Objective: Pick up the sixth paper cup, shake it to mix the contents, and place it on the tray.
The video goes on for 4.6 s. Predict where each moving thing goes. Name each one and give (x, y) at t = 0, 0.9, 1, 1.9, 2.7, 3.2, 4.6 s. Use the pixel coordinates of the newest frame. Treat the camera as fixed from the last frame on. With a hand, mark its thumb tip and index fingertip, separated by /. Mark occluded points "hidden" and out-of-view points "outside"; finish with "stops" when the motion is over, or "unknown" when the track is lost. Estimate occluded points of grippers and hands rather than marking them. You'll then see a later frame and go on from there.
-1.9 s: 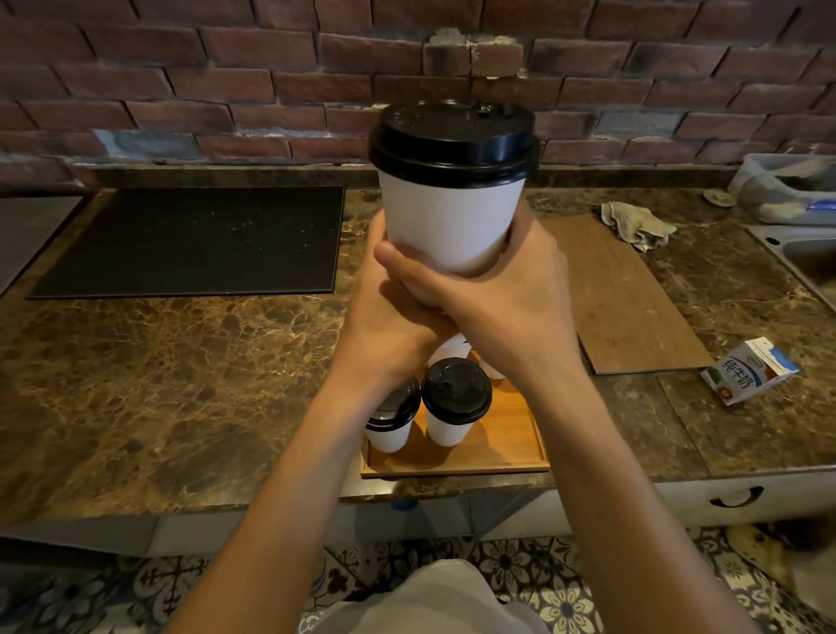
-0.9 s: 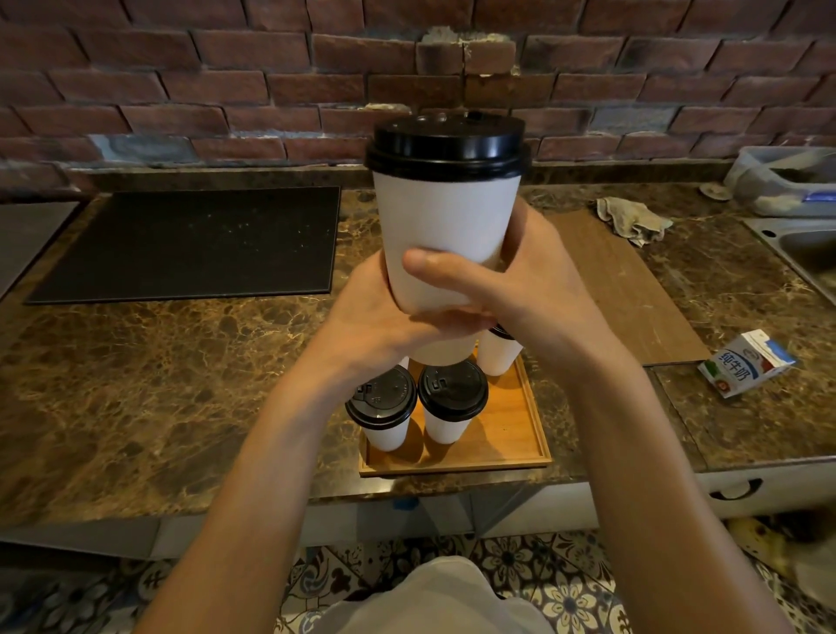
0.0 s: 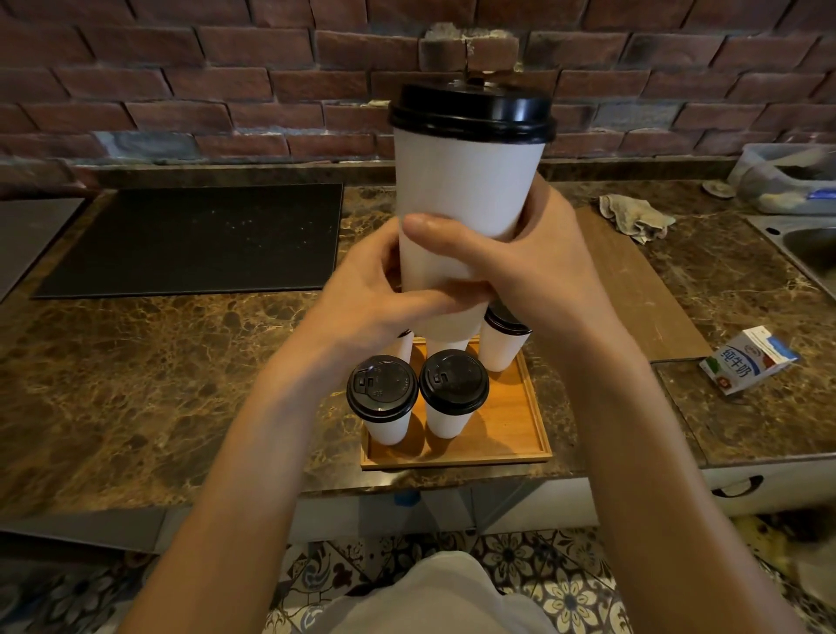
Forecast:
white paper cup with black lid: (461, 203) (458, 202) (456, 202) (457, 205) (445, 193) (450, 191) (450, 198)
left hand: (476, 296)/(459, 228) (470, 292)/(461, 225) (469, 289)/(455, 222) (468, 295)/(476, 227) (463, 283)/(438, 220) (464, 278)/(444, 207) (475, 287)/(440, 213)
right hand: (411, 227)/(460, 165) (419, 231)/(454, 172) (411, 228)/(458, 168) (432, 240)/(440, 187) (396, 221)/(457, 166) (412, 219)/(456, 162) (409, 220)/(458, 164)

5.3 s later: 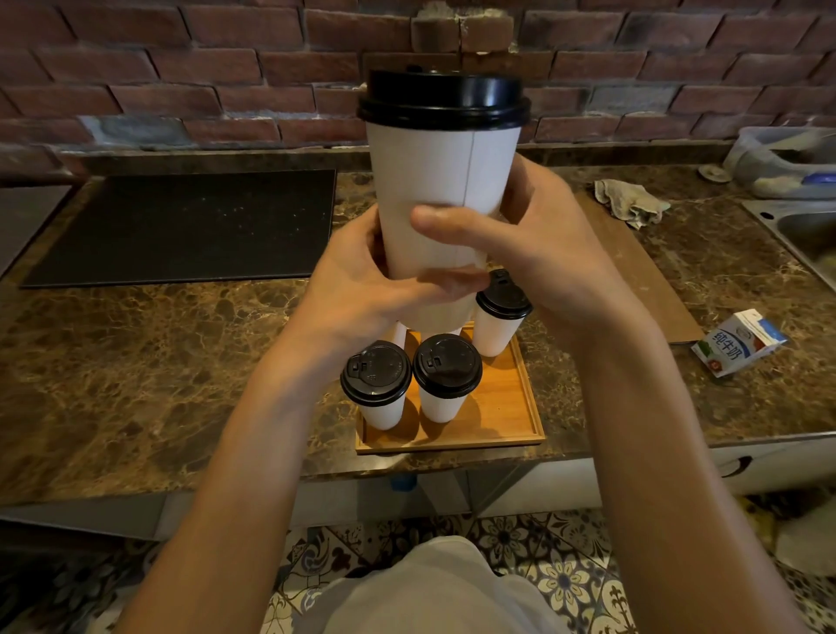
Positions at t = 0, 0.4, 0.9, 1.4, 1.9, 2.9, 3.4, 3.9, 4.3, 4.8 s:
left hand: (474, 276)/(447, 199) (463, 281)/(430, 197) (464, 287)/(433, 205) (474, 292)/(444, 212) (458, 266)/(412, 197) (476, 300)/(444, 218) (467, 276)/(425, 203) (464, 288)/(433, 208) (470, 296)/(451, 211) (471, 283)/(425, 196)
right hand: (415, 217)/(435, 157) (384, 225)/(448, 156) (397, 224)/(438, 151) (419, 232)/(427, 168) (372, 215)/(443, 152) (416, 232)/(433, 177) (388, 209)/(450, 151) (396, 208)/(457, 149) (418, 234)/(436, 173) (391, 220)/(444, 158)

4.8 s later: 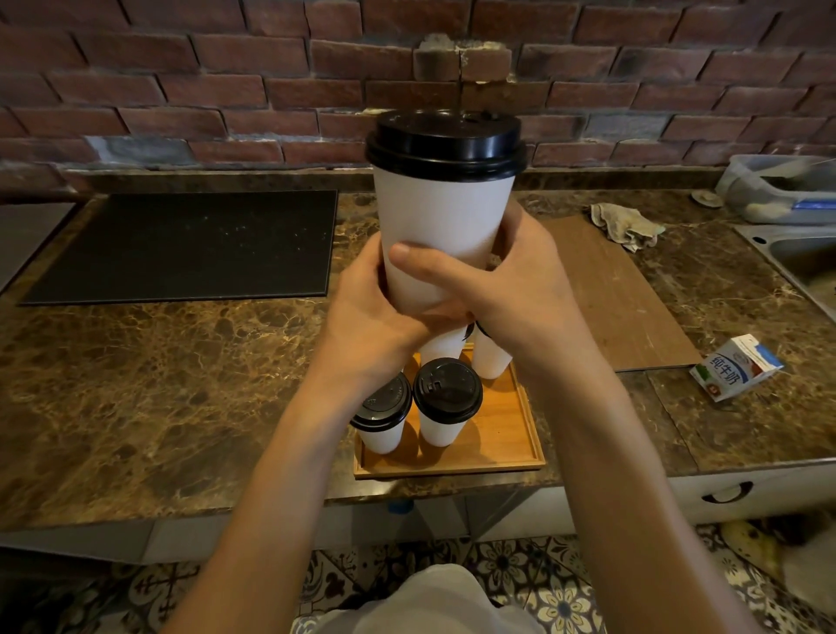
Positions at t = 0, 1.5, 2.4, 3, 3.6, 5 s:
white paper cup with black lid: (440, 222) (441, 238) (441, 226) (447, 242) (443, 234) (456, 246)
left hand: (475, 315)/(430, 229) (464, 332)/(442, 255) (461, 324)/(432, 240) (471, 338)/(450, 261) (471, 323)/(438, 245) (487, 328)/(448, 243)
right hand: (397, 255)/(448, 193) (399, 270)/(439, 205) (400, 258)/(448, 191) (415, 276)/(438, 207) (392, 258)/(458, 188) (414, 252)/(464, 192)

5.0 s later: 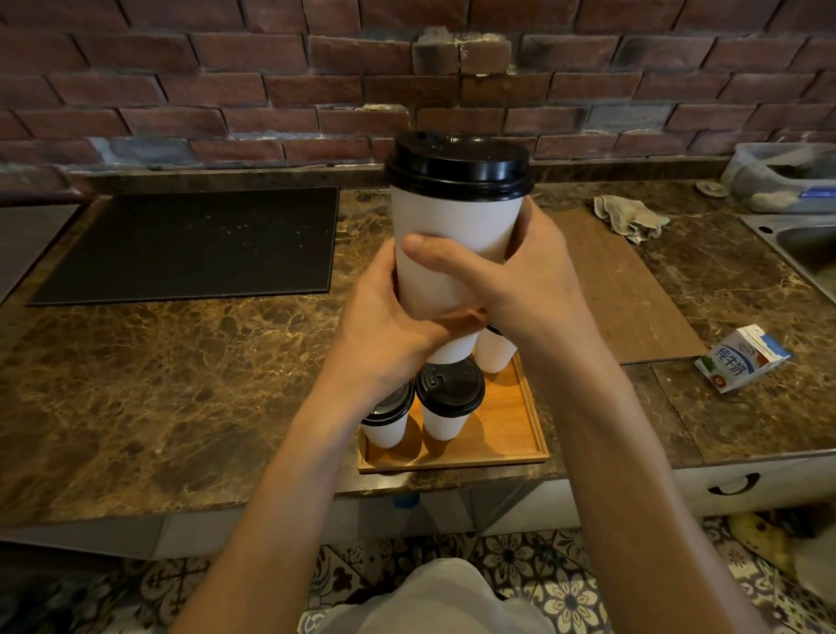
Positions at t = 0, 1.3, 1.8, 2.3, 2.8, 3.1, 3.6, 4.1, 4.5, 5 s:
white paper cup with black lid: (453, 238) (453, 238) (448, 227) (482, 226) (576, 271) (567, 334) (535, 386) (519, 399) stops
left hand: (485, 320)/(446, 235) (489, 317)/(446, 234) (482, 308)/(433, 223) (447, 318)/(415, 234) (330, 341)/(320, 313) (321, 401)/(311, 378) (336, 449)/(315, 416) (336, 448)/(317, 416) (344, 438)/(334, 430) (364, 449)/(352, 445)
right hand: (411, 244)/(461, 184) (423, 243)/(451, 184) (417, 233)/(457, 175) (461, 242)/(496, 179) (549, 290)/(597, 229) (542, 353)/(586, 300) (507, 404)/(549, 355) (491, 423)/(536, 373) (538, 434)/(548, 422) (534, 434)/(541, 431)

